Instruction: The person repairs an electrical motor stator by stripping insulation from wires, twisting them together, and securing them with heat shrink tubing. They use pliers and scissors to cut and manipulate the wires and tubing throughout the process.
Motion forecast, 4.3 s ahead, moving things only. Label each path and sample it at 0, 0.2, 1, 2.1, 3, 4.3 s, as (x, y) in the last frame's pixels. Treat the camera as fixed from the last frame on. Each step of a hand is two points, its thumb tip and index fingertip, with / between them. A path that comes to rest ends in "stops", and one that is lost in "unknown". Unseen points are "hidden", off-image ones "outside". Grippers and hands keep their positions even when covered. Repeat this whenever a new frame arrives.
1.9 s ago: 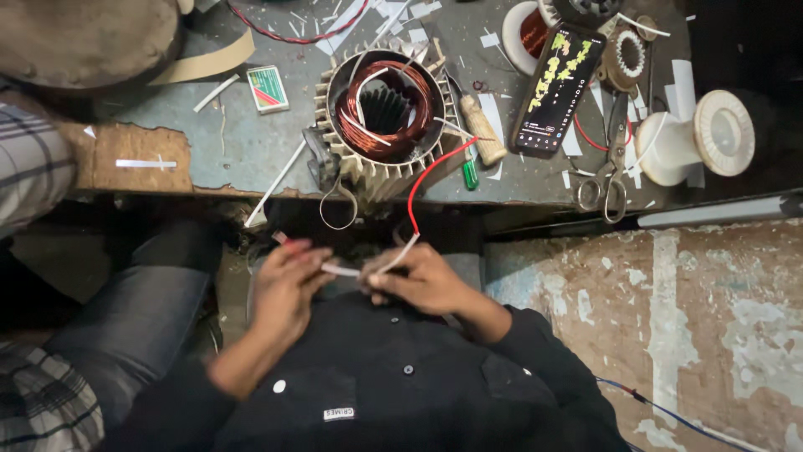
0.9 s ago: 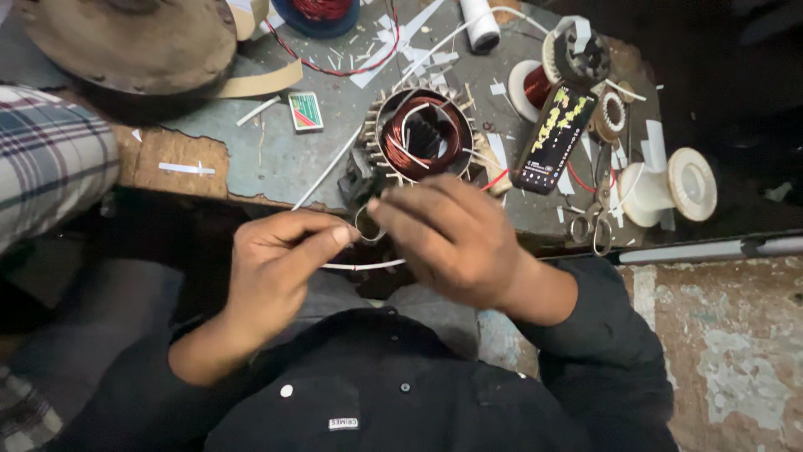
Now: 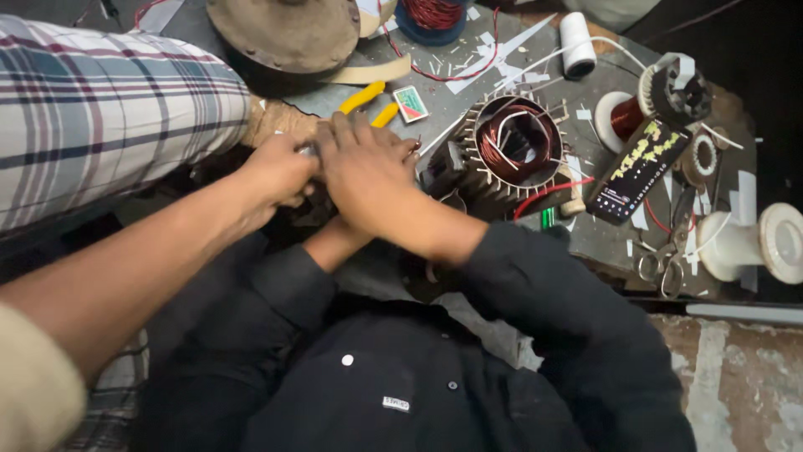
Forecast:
yellow-handled pliers: (356, 110) (361, 93) (634, 100) (640, 253) (627, 256) (621, 259)
red lead wire with white sleeving: (527, 205) (522, 195) (519, 142) stops
thin copper wire piece: hidden hidden hidden (598, 189) (590, 202) (589, 204)
left hand: (322, 164)/(331, 157) (314, 136)/(316, 121) (410, 155)/(406, 118) (583, 193)/(596, 178) (575, 196)/(585, 191) (576, 202)/(581, 195)
right hand: (339, 164)/(328, 119) (326, 151)/(319, 115) (701, 149)/(739, 91) (662, 277)/(670, 277) (640, 287)/(644, 280) (627, 294)/(633, 286)

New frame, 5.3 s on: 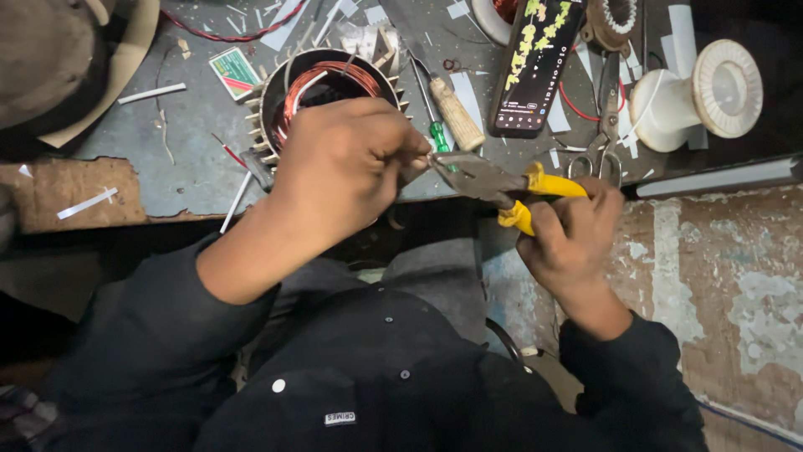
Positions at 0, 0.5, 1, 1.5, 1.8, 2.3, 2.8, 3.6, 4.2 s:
yellow-handled pliers: (509, 188) (514, 192) (511, 192) (505, 188) (506, 188) (513, 194) (494, 209) (490, 210) (448, 169)
thin copper wire piece: (429, 158) (432, 156) (430, 154) (426, 152) (431, 157) (432, 155) (430, 153) (429, 155) (425, 131)
left hand: (410, 151)/(417, 147) (410, 152)/(414, 145) (404, 152)/(415, 142) (408, 151)/(416, 145) (404, 151)/(417, 145) (401, 148)/(416, 140) (402, 153)/(416, 146) (407, 153)/(417, 145) (411, 125)/(413, 111)
right hand: (532, 226)/(533, 208) (536, 233)/(534, 218) (537, 230)/(535, 209) (537, 239)/(534, 212) (532, 237)/(529, 217) (530, 215)/(531, 213) (521, 261)/(509, 238) (524, 260)/(511, 237) (437, 276)/(444, 235)

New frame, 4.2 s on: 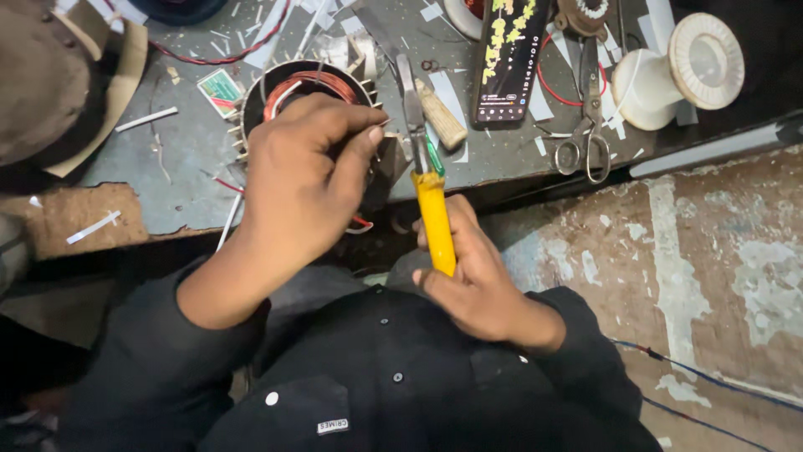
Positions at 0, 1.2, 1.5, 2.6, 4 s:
yellow-handled pliers: (424, 169) (430, 163) (427, 161) (464, 73) (565, 100)
left hand: (377, 128)/(378, 116) (385, 142)/(385, 133) (382, 140)/(381, 130) (389, 146)/(392, 132) (329, 289)/(315, 289)
right hand: (423, 275)/(425, 233) (431, 268)/(426, 233) (439, 263)/(430, 230) (465, 140)/(475, 115) (535, 149)/(560, 112)

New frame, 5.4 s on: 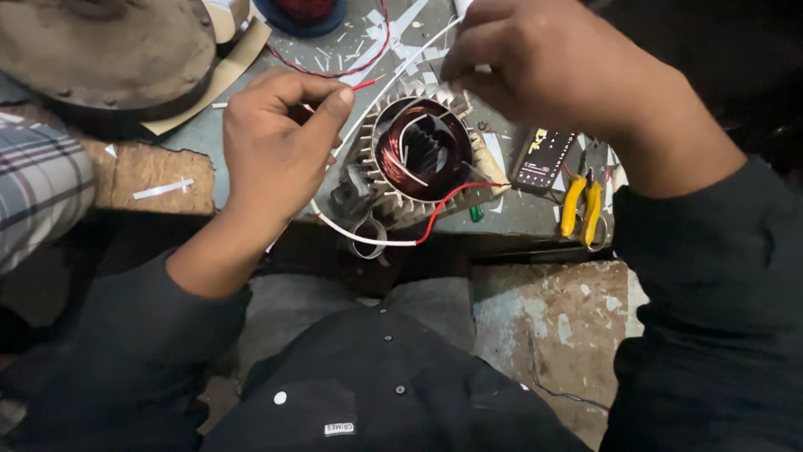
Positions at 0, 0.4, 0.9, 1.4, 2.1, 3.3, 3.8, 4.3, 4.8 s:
red lead wire with white sleeving: (351, 235) (365, 227) (374, 220) (394, 217) (382, 207) (373, 221) (374, 228) (369, 235) (376, 236)
thin copper wire piece: hidden hidden hidden (476, 133) (457, 117) (501, 104) (438, 155) (495, 152) (457, 111)
left hand: (347, 88)/(342, 89) (378, 77)/(369, 87) (415, 107)/(411, 93) (432, 140)/(433, 126) (419, 129)/(439, 120) (421, 123)/(423, 110) (427, 119)/(424, 102) (429, 125)/(427, 106) (430, 128)/(427, 116)
right hand: (464, 88)/(458, 68) (439, 84)/(441, 63) (483, 107)/(493, 105) (488, 137)/(504, 140) (473, 101)/(465, 103) (448, 118)/(456, 105) (449, 173)/(455, 163) (436, 141)/(445, 127) (451, 120)/(460, 115)

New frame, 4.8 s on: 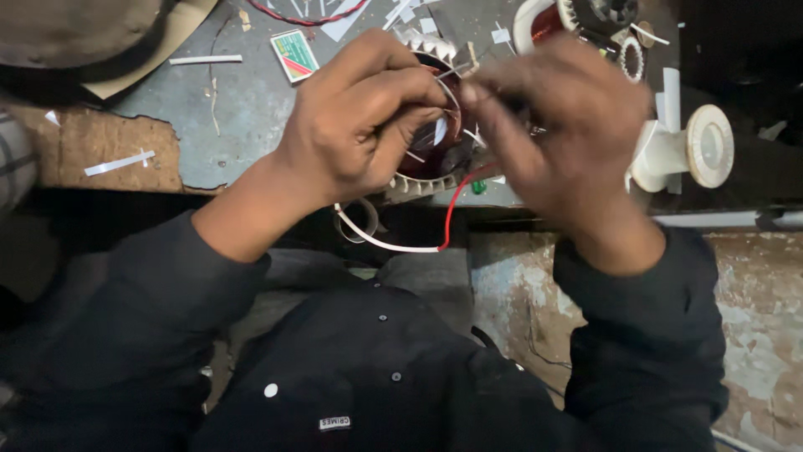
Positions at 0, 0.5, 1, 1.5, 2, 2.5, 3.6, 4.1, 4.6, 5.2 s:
red lead wire with white sleeving: (368, 239) (364, 241) (362, 239) (367, 239) (371, 238) (371, 248) (370, 231) (374, 247) (372, 232) (395, 216)
thin copper wire piece: (462, 88) (444, 116) (430, 139) (443, 133) (458, 127) (427, 160) hidden hidden hidden (508, 278)
left hand: (428, 107)/(426, 94) (427, 107)/(423, 90) (422, 111)/(418, 93) (427, 121)/(424, 106) (432, 117)/(433, 98) (431, 116)/(431, 95) (427, 96)/(423, 80) (424, 88)/(425, 75) (417, 58)/(414, 47) (504, 294)/(514, 274)
right hand: (454, 99)/(465, 93) (423, 113)/(431, 93) (452, 163)/(459, 154) (435, 118)/(443, 104) (465, 132)/(478, 127) (439, 149)/(449, 139) (441, 114)/(445, 102) (457, 140)/(451, 110) (518, 77)/(525, 70) (513, 289)/(526, 276)

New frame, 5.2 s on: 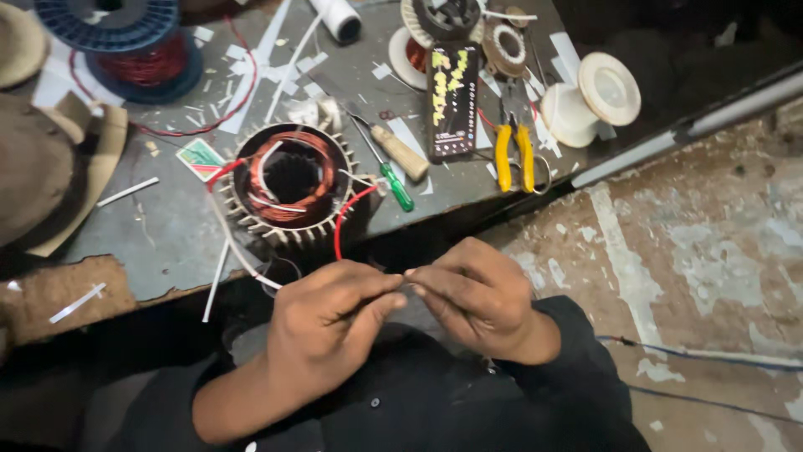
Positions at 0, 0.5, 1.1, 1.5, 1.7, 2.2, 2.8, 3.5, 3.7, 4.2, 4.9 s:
yellow-handled pliers: (512, 139) (512, 139) (512, 139) (512, 139) (512, 139) (512, 139) (517, 122) (522, 102) (566, 72) (387, 117) (392, 119)
thin copper wire piece: (405, 279) (405, 268) (399, 267) (395, 267) (401, 276) (371, 264) hidden hidden hidden hidden hidden
left hand: (398, 296)/(397, 275) (391, 273)/(397, 264) (386, 271)/(393, 260) (388, 274)/(393, 259) (395, 287)/(399, 268) (356, 276)/(335, 261) (239, 162)/(191, 152) outside/(165, 408) (199, 165)/(164, 129) (253, 136)/(253, 123) (259, 140)/(263, 129)
right hand: (427, 285)/(425, 271) (407, 293)/(406, 286) (396, 283)/(393, 279) (397, 295)/(395, 287) (412, 286)/(403, 264) (418, 199)/(420, 186) (465, 114)/(478, 97) (526, 132)/(533, 123) (547, 149)/(555, 119) (440, 121)/(449, 128) (441, 115)/(451, 115)

